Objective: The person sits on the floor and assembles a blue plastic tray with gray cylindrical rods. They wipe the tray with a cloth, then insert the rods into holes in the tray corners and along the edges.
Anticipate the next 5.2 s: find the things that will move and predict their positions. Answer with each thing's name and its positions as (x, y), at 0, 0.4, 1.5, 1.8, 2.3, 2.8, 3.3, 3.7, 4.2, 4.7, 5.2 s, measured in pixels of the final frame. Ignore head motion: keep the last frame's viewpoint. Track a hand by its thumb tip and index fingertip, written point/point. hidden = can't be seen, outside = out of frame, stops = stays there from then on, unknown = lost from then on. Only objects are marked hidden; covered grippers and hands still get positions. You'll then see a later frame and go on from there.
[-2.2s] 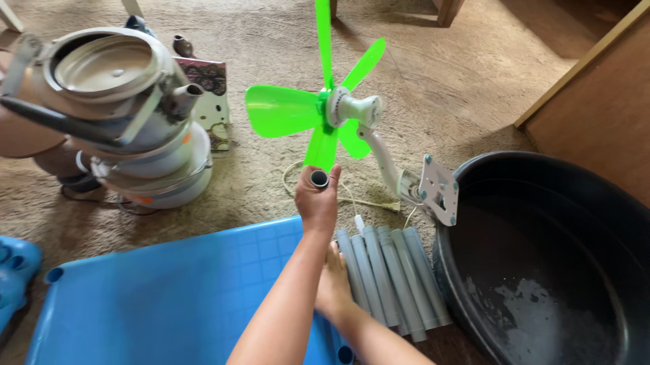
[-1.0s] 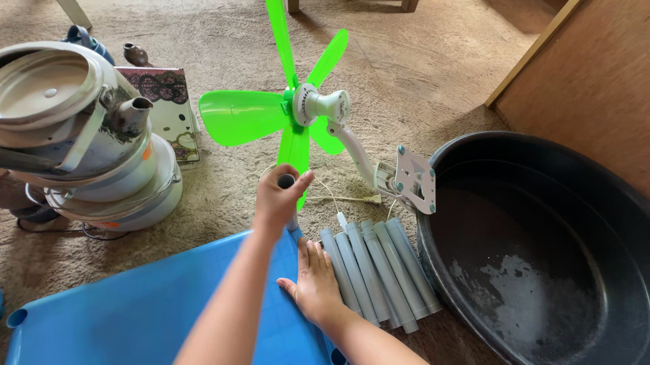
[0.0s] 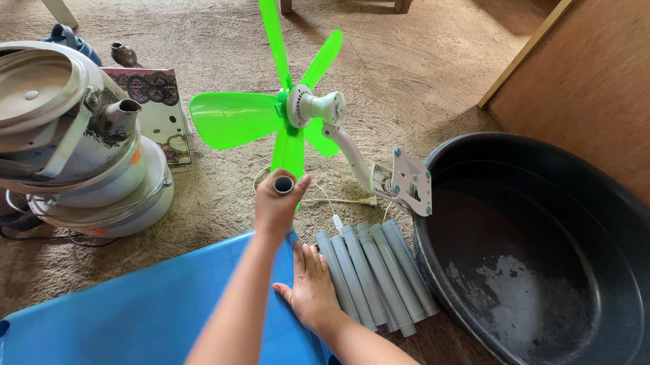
left hand: (307, 177)/(294, 185) (299, 167)/(296, 190) (313, 176)/(305, 189) (317, 177)/(303, 182) (308, 165)/(300, 187) (313, 172)/(299, 180) (310, 170)/(301, 189) (316, 176)/(302, 185) (300, 157)/(299, 177) (314, 176)/(303, 187) (305, 159)/(298, 179)

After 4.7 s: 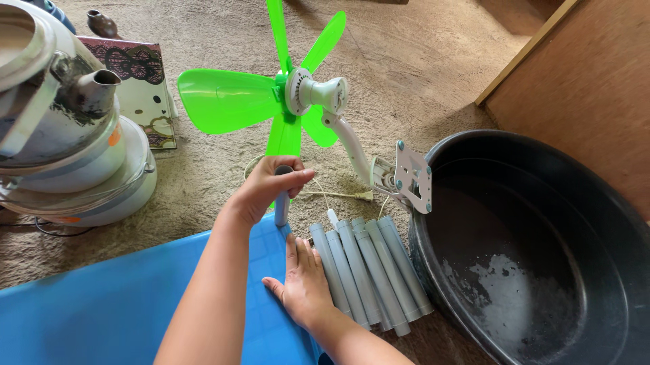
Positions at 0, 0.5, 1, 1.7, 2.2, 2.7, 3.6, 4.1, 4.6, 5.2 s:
gray plastic rod: (282, 197) (282, 179) (282, 194) (284, 187) (282, 181) (285, 180) (285, 178) (284, 194) (286, 190) (285, 182)
left hand: (312, 172)/(299, 182) (302, 152)/(294, 173) (312, 168)/(295, 175) (311, 170)/(300, 179) (306, 165)/(292, 175) (309, 163)/(300, 179) (298, 151)/(294, 177) (313, 172)/(301, 183) stops

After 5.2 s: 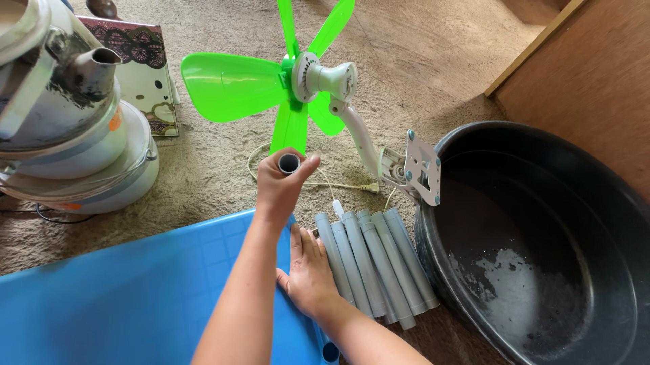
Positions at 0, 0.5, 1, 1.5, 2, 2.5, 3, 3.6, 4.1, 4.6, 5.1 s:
blue plastic tray: (150, 312) (150, 312) (150, 312) (150, 312) (150, 312) (150, 312) (150, 312) (150, 312) (151, 336) (131, 344) (123, 362)
gray plastic rod: (289, 173) (289, 170) (289, 168) (288, 184) (288, 168) (288, 181) (288, 182) (275, 198) stops
gray plastic rod: (335, 260) (335, 260) (335, 260) (335, 260) (335, 260) (335, 260) (335, 260) (335, 260) (326, 290) (328, 262) (236, 345)
left hand: (318, 159)/(306, 173) (314, 154)/(297, 160) (314, 147)/(304, 167) (321, 158)/(304, 164) (314, 153)/(304, 167) (323, 162)/(308, 166) (321, 163)/(308, 173) (282, 274)/(264, 221) outside/(302, 349) outside (262, 278)/(259, 280)
right hand: (273, 270)/(297, 224) (269, 269)/(295, 223) (273, 265)/(295, 224) (270, 269)/(298, 224) (273, 267)/(297, 223) (270, 269)/(298, 223) (270, 270)/(299, 224) (292, 266)/(304, 237) (333, 278)/(344, 263) (342, 256)/(349, 235) (280, 298)/(282, 285)

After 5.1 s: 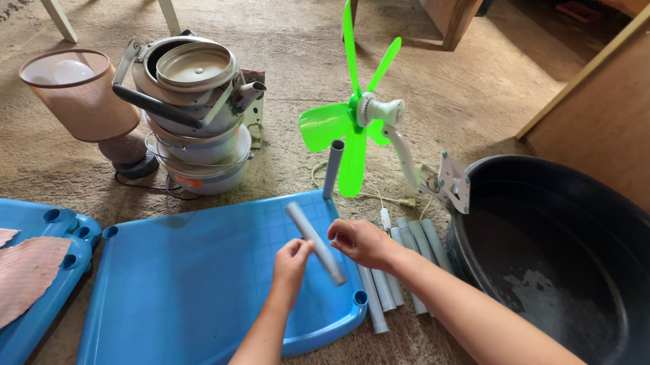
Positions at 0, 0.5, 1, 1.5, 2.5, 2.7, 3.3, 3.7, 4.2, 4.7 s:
gray plastic rod: (333, 169) (323, 171) (325, 164) (336, 173) (334, 174) (335, 174) (349, 177) (353, 171) (335, 183) (345, 182)
left hand: (316, 240)/(311, 247) (334, 257)/(313, 229) (316, 270)/(312, 238) (323, 271)/(320, 241) (324, 273)/(320, 243) (324, 274)/(320, 244) (303, 257)/(290, 231) (304, 251)/(289, 224) (304, 258)/(291, 232) (305, 256)/(292, 230)
right hand: (333, 246)/(334, 239) (330, 167)/(322, 160) (333, 145)/(331, 133) (321, 160)/(330, 168) (321, 151)/(328, 167) (322, 149)/(333, 159) (351, 182)/(353, 177) (355, 197)/(355, 191) (349, 179)/(340, 169) (359, 176)/(359, 171)

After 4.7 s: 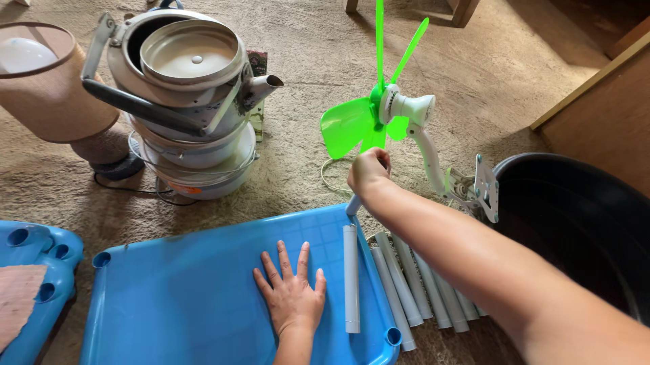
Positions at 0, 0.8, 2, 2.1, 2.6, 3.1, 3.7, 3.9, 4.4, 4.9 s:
gray plastic rod: (366, 190) (387, 175) (389, 152) (390, 154) (381, 162) (381, 163) (372, 167) stops
left hand: (319, 273)/(304, 241) (395, 164)/(363, 139) (397, 150)/(383, 165) (395, 155)/(378, 159) (390, 168)/(372, 180) (390, 170)/(377, 173) (380, 171)/(370, 181) (382, 180)/(372, 182) (382, 170)/(368, 172) (387, 173)/(375, 179)
right hand: (380, 181)/(381, 176) (354, 200)/(354, 190) (341, 217)/(356, 201) (341, 216)/(356, 206) (342, 221)/(355, 201) (340, 219)/(359, 198) (336, 223)/(357, 200) (340, 221)/(359, 199) (341, 220)/(359, 204) (337, 223)/(357, 201)

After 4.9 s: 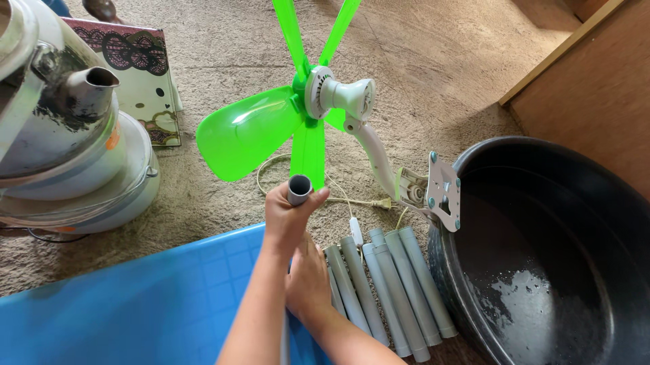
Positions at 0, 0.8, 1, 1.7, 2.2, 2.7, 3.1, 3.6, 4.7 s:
blue plastic tray: (162, 326) (162, 326) (162, 326) (162, 326) (162, 326) (162, 326) outside outside outside
gray plastic rod: (299, 196) (302, 189) (297, 191) (299, 200) (300, 196) (288, 216) (287, 261) stops
gray plastic rod: hidden hidden hidden hidden hidden hidden hidden (293, 317) outside
left hand: (326, 191)/(312, 200) (318, 167)/(308, 189) (321, 177)/(309, 196) (330, 188)/(309, 195) (331, 190)/(312, 203) (295, 225)/(283, 193) outside outside outside
right hand: (270, 258)/(297, 223) (277, 255)/(299, 231) (277, 256)/(297, 233) (268, 266)/(289, 232) (279, 252)/(294, 227) (276, 254)/(300, 225) (275, 266)/(300, 235) (281, 324)/(305, 313) outside

